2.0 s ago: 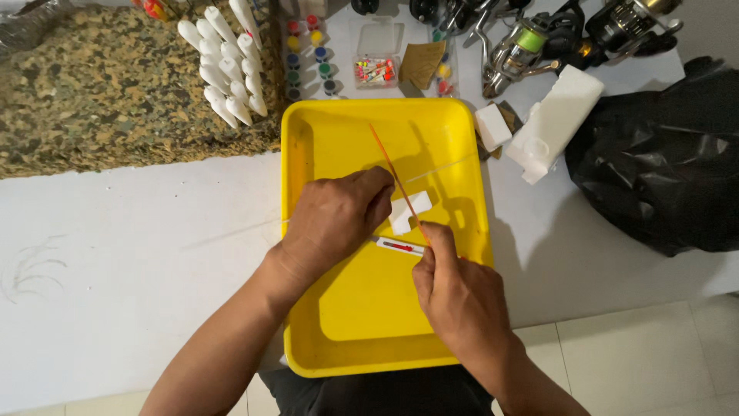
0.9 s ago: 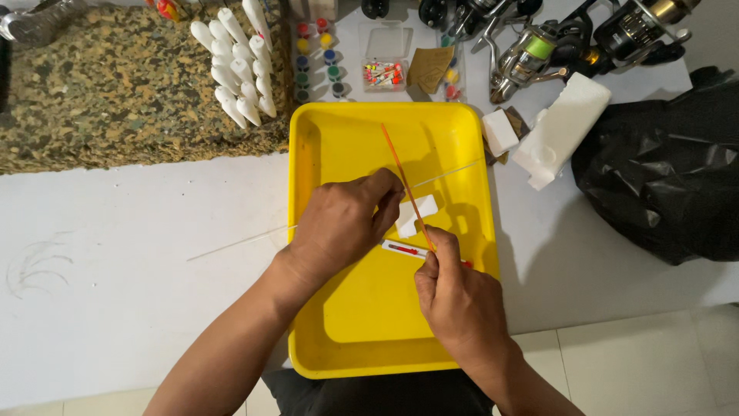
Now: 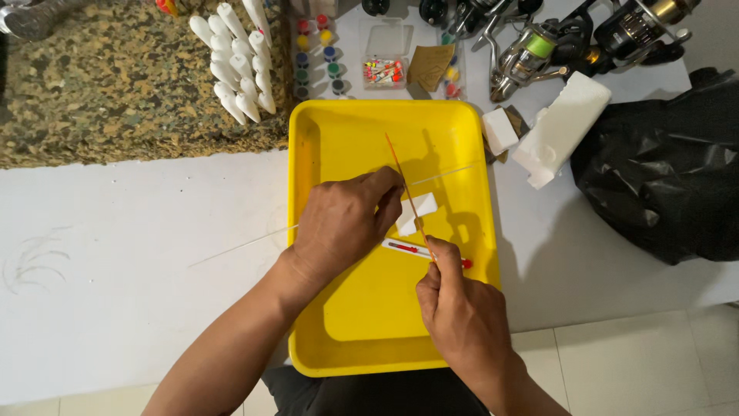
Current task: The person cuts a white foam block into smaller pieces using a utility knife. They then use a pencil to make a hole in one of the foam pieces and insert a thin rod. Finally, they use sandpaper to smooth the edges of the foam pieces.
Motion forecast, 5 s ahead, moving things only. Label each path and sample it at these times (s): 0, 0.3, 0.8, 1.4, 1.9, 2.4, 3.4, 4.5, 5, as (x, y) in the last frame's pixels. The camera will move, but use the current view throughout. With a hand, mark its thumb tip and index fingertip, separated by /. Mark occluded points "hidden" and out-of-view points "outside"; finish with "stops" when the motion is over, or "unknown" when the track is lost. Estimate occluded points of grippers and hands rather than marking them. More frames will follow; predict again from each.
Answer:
orange hacksaw blade: (409, 196) (404, 190) (402, 190) (471, 127) (423, 136) (413, 144) (441, 131) (532, 166) (644, 120)
left hand: (395, 196)/(391, 189) (392, 193)/(388, 187) (390, 187)/(379, 190) (403, 199)/(399, 196) (409, 200)/(405, 205) (403, 197)/(398, 204) (406, 194)/(404, 200) (395, 198)/(409, 194) (406, 204)/(413, 202)
right hand: (433, 270)/(429, 241) (432, 267)/(428, 237) (431, 262)/(425, 235) (473, 226)/(479, 196) (440, 209)/(434, 200) (447, 208)/(441, 192) (460, 196)/(453, 192) (529, 210)/(520, 204) (588, 201)/(569, 188)

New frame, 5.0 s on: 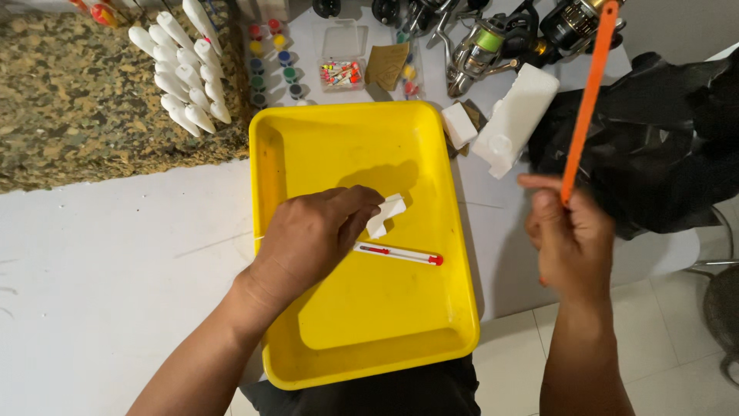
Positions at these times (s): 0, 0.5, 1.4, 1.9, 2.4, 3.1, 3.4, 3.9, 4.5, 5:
orange hacksaw blade: (587, 110) (509, 146) (372, 173) (378, 176) (381, 172) (385, 165) (384, 165) (398, 192) (383, 205) (388, 201)
long thin white rod: (256, 237) (257, 232) (261, 248) (258, 244) (258, 251) (258, 252) (258, 251) (261, 245) (271, 246) (273, 252)
left hand: (369, 206)/(376, 203) (373, 210)/(376, 207) (366, 217)/(366, 208) (356, 216)/(351, 215) (355, 217)/(354, 217) (355, 220)/(354, 215) (353, 220)/(352, 216) (365, 209)/(360, 212) (379, 210)/(371, 214) (385, 208)/(373, 209)
right hand: (543, 189)/(526, 178) (502, 190)/(487, 187) (410, 206)/(405, 200) (421, 198)/(419, 205) (421, 197)/(425, 202) (423, 196)/(432, 202) (420, 198)/(430, 200) (426, 262)/(404, 257) (412, 275)/(409, 250) (410, 271)/(411, 245)

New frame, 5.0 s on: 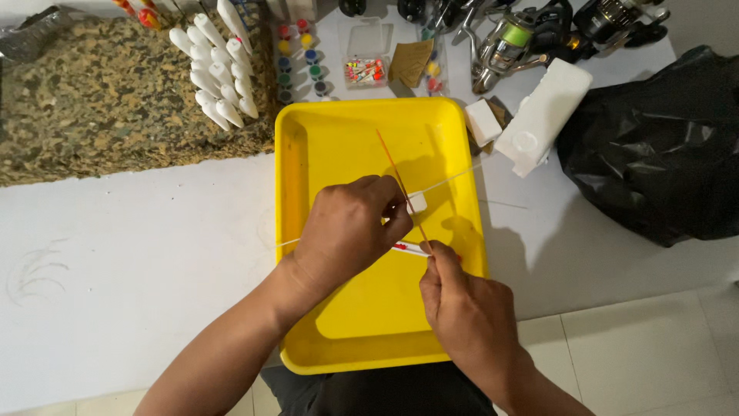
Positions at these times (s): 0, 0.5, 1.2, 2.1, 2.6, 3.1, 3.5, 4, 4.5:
orange hacksaw blade: (405, 196) (397, 195) (399, 197) (395, 181) (395, 189) (394, 191) (394, 194) (399, 194) (390, 196)
long thin white rod: (291, 242) (284, 245) (283, 241) (414, 170) (412, 171) (407, 169) (281, 230) (286, 223) (276, 221)
left hand: (400, 203)/(389, 204) (387, 208)/(378, 207) (393, 199)/(381, 200) (388, 192)/(381, 188) (385, 192)/(379, 185) (382, 197)/(378, 185) (380, 199)/(374, 196) (381, 195)/(371, 196) (375, 198)/(366, 198)
right hand: (425, 267)/(427, 242) (428, 266)/(428, 240) (420, 261)/(421, 236) (425, 251)/(422, 230) (421, 255)/(421, 238) (424, 257)/(423, 243) (421, 256)/(420, 239) (424, 259)/(422, 241) (418, 261)/(416, 242)

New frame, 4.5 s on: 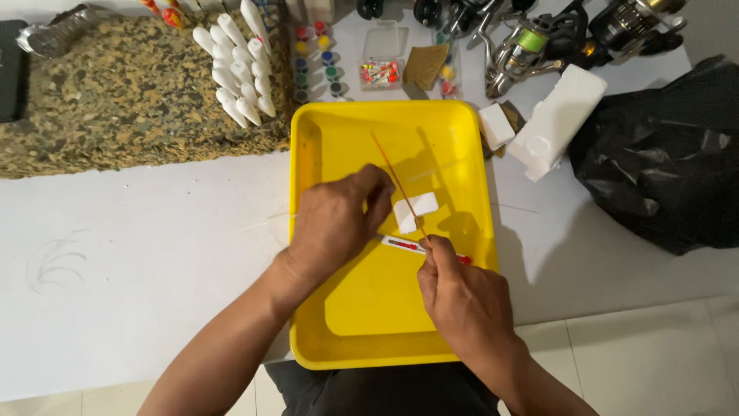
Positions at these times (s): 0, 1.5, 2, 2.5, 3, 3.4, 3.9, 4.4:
orange hacksaw blade: (403, 194) (473, 144) (520, 201) (516, 131) (614, 144) (527, 180) (416, 139) (348, 124)
long thin white rod: (291, 215) (286, 211) (285, 204) (288, 215) (348, 206) (226, 207) (171, 183) (190, 184)
short thin rod piece: hidden hidden hidden (441, 207) (528, 199) (506, 206) hidden hidden
left hand: (389, 195)/(380, 195) (398, 204)/(397, 203) (390, 200)/(394, 198) (391, 212)/(397, 205) (344, 216)/(349, 208) (316, 208)/(330, 196) (250, 177)/(260, 175) (257, 187)/(261, 173)
right hand: (429, 259)/(427, 240) (468, 204)/(458, 207) (473, 203)/(468, 208) (478, 201)/(468, 216) (562, 209)/(557, 199) (524, 223)/(524, 203) (499, 180)/(501, 158) (401, 126)/(386, 113)

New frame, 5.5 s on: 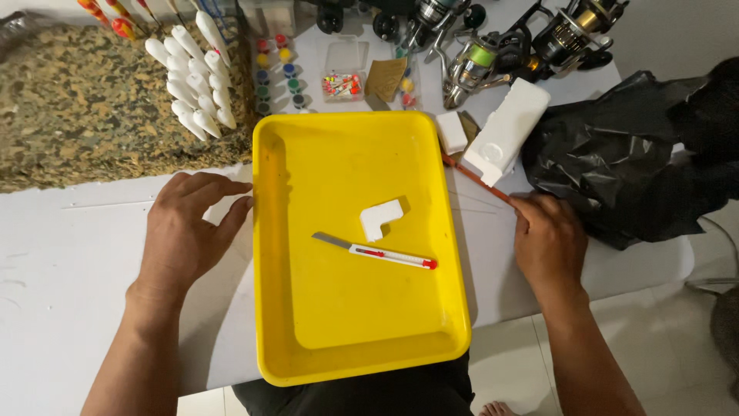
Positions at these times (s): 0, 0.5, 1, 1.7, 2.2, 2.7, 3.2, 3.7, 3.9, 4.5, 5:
large white foam block: (507, 131) (507, 131) (512, 127) (510, 128) (541, 132) (507, 163) stops
white foam cube: (451, 132) (451, 132) (454, 139) (458, 149) (470, 124) (347, 224) (314, 208) (306, 193) stops
small white foam piece: hidden hidden hidden hidden (492, 130) (492, 130) (492, 130) (492, 130) (492, 130) (481, 132) (383, 184)
brown sandpaper piece: (469, 125) (469, 125) hidden hidden hidden (456, 131) (466, 124) (375, 139) (354, 145) (361, 159) (361, 159)
dark gray sandpaper strip: hidden hidden hidden hidden hidden hidden (439, 145) (341, 167) (330, 168) stops
left hand: (250, 198)/(247, 186) (419, 172)/(451, 145) (454, 127)/(461, 128) (451, 148)/(462, 131) (454, 137)/(473, 116) (338, 236)/(356, 202) (321, 220)/(326, 178) (311, 202)/(308, 162) (313, 203)/(311, 165) (319, 209)/(316, 170) (321, 206)/(322, 169)
right hand: (525, 210)/(512, 198) (457, 181)/(446, 159) (502, 157)/(505, 135) (519, 131)/(517, 115) (486, 161)/(495, 153) (459, 138)/(473, 116) (465, 138)/(471, 109) (378, 141)/(383, 108) (363, 156)/(371, 125) (479, 153)/(476, 112) (397, 165)/(399, 139)

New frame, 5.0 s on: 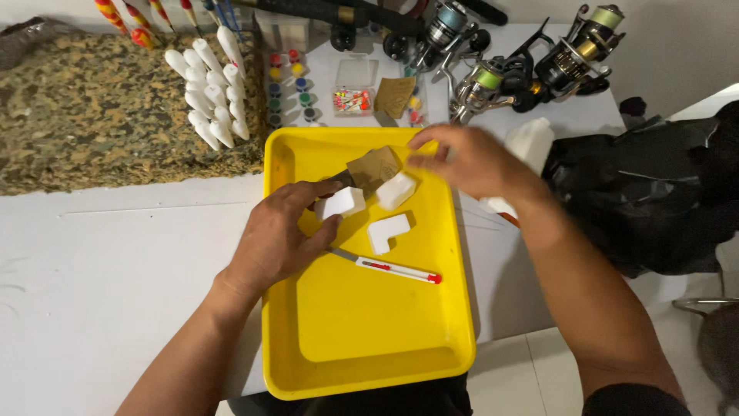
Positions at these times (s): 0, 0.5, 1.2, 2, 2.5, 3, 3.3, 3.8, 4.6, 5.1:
short thin rod piece: (479, 216) (479, 216) (479, 216) (477, 215) (478, 212) (464, 229) (456, 239) (451, 233) (385, 264) (364, 275)
large white foam block: (525, 150) (505, 153) (512, 169) stops
white foam cube: (342, 205) (347, 201) (305, 192) (345, 180) (337, 220) stops
rough white foam piece: hidden (525, 197) (493, 175) (383, 167) stops
dark gray sandpaper strip: (342, 180) (342, 180) (342, 180) (342, 180) (342, 180) (345, 167) (346, 159) (349, 145) (352, 281) (353, 270)
left hand: (338, 216)/(339, 180) (339, 220)/(340, 184) (325, 210)/(329, 174) (333, 212)/(342, 185) (325, 234)/(337, 212) (359, 178)/(349, 162) (338, 179)/(334, 174) (324, 159)/(330, 142) (337, 280)/(344, 264) (337, 285)/(343, 268)
right hand: (411, 179)/(413, 154) (527, 155)/(523, 126) (497, 194)/(509, 166) (480, 222)/(478, 215) (483, 226)/(490, 222) (474, 238)/(468, 227) (456, 249)/(448, 229) (455, 244)/(452, 232) (409, 274)/(403, 269) (379, 281)/(368, 279)

